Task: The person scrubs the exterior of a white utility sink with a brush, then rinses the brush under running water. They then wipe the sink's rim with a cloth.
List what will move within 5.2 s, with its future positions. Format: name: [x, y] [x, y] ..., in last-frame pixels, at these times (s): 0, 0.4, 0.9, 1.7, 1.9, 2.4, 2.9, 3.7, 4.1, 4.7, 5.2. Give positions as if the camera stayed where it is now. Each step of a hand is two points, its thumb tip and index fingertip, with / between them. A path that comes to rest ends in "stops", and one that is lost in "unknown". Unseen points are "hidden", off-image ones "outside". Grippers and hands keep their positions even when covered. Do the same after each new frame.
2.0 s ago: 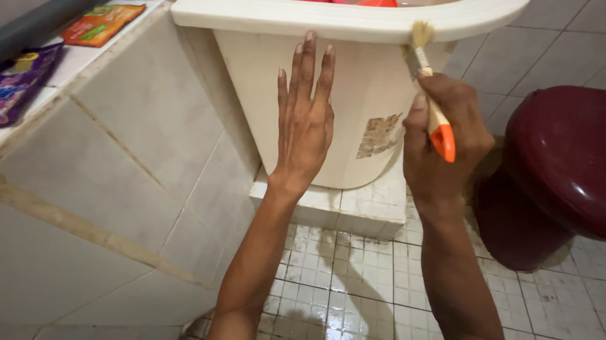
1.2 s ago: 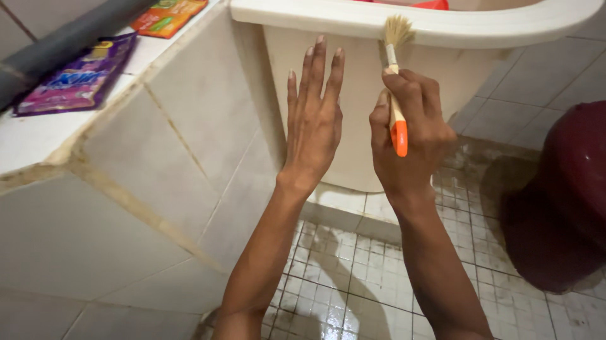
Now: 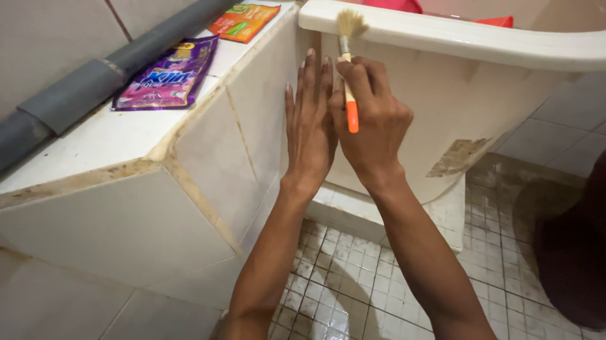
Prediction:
wooden paintbrush with orange handle tip: [348, 72] [319, 58] [358, 57] [472, 93] [492, 101] [556, 112] outside outside outside outside outside
left hand: [331, 103]/[325, 59] [338, 103]/[307, 57] [327, 103]/[329, 53] [386, 120]/[405, 68] [398, 120]/[421, 69] [423, 124]/[456, 73] [446, 130]/[485, 83] [492, 91]/[534, 49] [497, 72]/[522, 54] [498, 79]/[524, 51] [516, 85]/[552, 46]
right hand: [343, 83]/[343, 68] [312, 70]/[312, 54] [352, 67]/[354, 46] [467, 99]/[466, 86] [490, 109]/[490, 91] [558, 118]/[550, 109] outside outside outside outside outside

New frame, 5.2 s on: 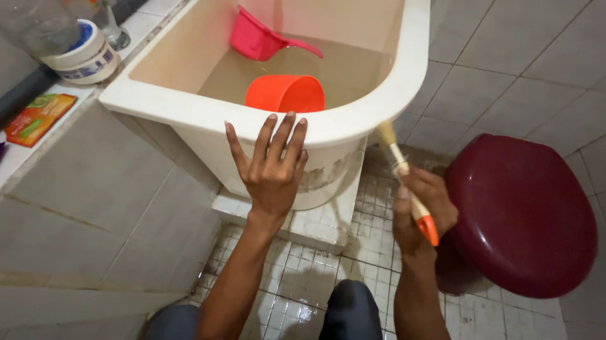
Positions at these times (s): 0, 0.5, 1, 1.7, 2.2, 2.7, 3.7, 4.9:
wooden paintbrush with orange handle tip: [407, 181] [371, 195] [386, 177] [426, 143] [445, 132] [461, 112] [460, 109] [455, 47]
left hand: [298, 144]/[304, 121] [298, 141]/[302, 126] [297, 142]/[304, 125] [315, 140]/[315, 114] [372, 131]/[377, 108] [372, 135]/[377, 111] [404, 126]/[411, 100] [413, 97]/[411, 79]
right hand: [403, 184]/[405, 175] [371, 203]/[365, 191] [385, 184]/[383, 170] [426, 150]/[428, 140] [447, 137]/[445, 128] [464, 119]/[463, 108] [470, 114]/[461, 108] [461, 50]/[453, 46]

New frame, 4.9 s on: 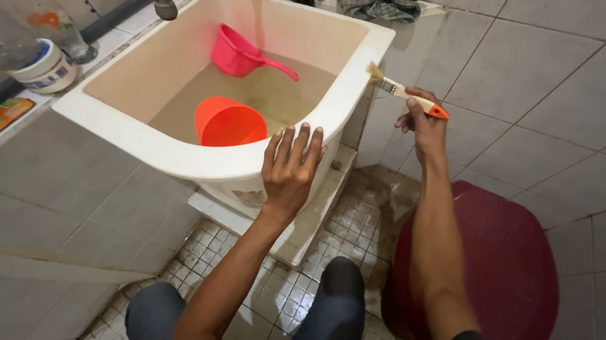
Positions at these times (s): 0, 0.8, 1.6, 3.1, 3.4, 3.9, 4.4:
wooden paintbrush with orange handle tip: [407, 93] [419, 61] [408, 94] [407, 110] [415, 87] [426, 57] [420, 74]
right hand: [411, 98]/[408, 91] [419, 65]/[417, 57] [407, 101]/[405, 92] [420, 108]/[411, 106] [428, 84]/[420, 82] [432, 54]/[432, 52] [423, 72]/[422, 68]

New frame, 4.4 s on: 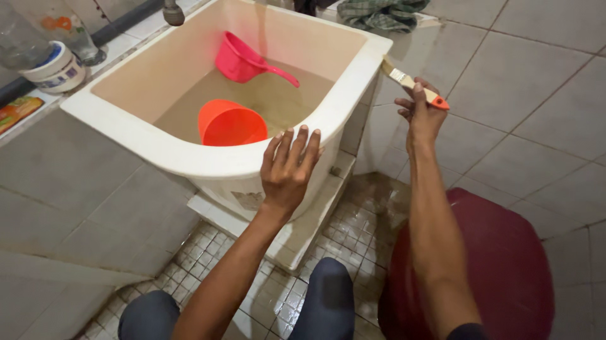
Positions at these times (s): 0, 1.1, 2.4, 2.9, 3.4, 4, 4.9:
wooden paintbrush with orange handle tip: [415, 86] [378, 163] [303, 231] [323, 227] [268, 240] [230, 252] [143, 238]
left hand: [319, 147]/[314, 131] [317, 155]/[314, 139] [242, 186]/[242, 165] [239, 190]/[239, 170] [238, 193]/[234, 170] [241, 236]/[230, 217] [156, 220]/[142, 207]
right hand: [418, 84]/[417, 80] [380, 169]/[382, 158] [304, 241]/[307, 228] [319, 232]/[323, 222] [263, 244]/[263, 236] [212, 261]/[219, 248] [245, 218]/[242, 180]

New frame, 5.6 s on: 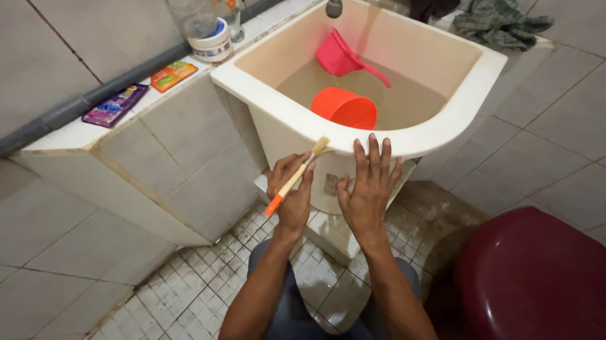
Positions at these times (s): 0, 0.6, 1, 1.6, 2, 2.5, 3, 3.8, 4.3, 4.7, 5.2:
wooden paintbrush with orange handle tip: [297, 176] [259, 147] [224, 136] [239, 137] [214, 117] [196, 97] [204, 56] [233, 70] [287, 23] [296, 46] [220, 28]
left hand: [312, 168]/[308, 152] [278, 139]/[275, 132] [238, 123]/[233, 114] [258, 132]/[258, 124] [232, 109]/[231, 102] [212, 91]/[209, 84] [215, 64]/[204, 57] [240, 73]/[235, 70] [278, 48]/[280, 19] [255, 98]/[238, 57] [207, 94]/[200, 63]
right hand: [347, 179]/[357, 142] [343, 178]/[356, 144] [340, 173]/[355, 141] [323, 169]/[335, 140] [324, 168]/[335, 141] [324, 169]/[334, 140] [322, 168]/[331, 137] [292, 148]/[312, 102] outside [290, 40]/[300, 52] [211, 26]/[224, 31]

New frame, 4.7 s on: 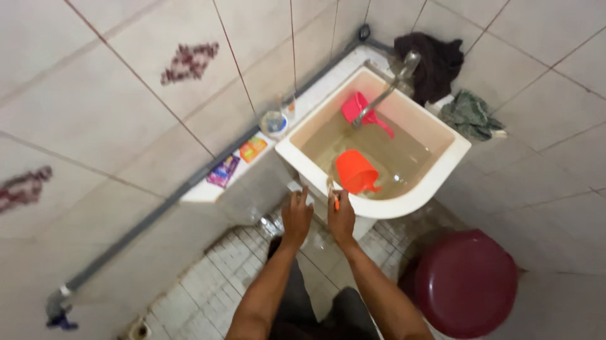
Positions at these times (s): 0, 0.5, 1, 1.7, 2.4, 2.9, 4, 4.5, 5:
wooden paintbrush with orange handle tip: [333, 194] [296, 168] [280, 151] [274, 150] [280, 149] [289, 158] [311, 177] [291, 161] [289, 157]
left hand: [311, 206]/[305, 186] [283, 189]/[280, 170] [267, 177]/[268, 159] [265, 166]/[270, 154] [263, 169]/[266, 153] [267, 173]/[272, 159] [276, 183]/[282, 164] [273, 175]/[279, 153] [271, 171]/[278, 152]
right hand: [331, 194]/[334, 194] [293, 169]/[297, 167] [278, 153]/[282, 150] [273, 151]/[276, 152] [279, 151]/[283, 150] [289, 160]/[293, 160] [306, 175]/[312, 176] [286, 161]/[293, 160] [288, 159]/[292, 159]

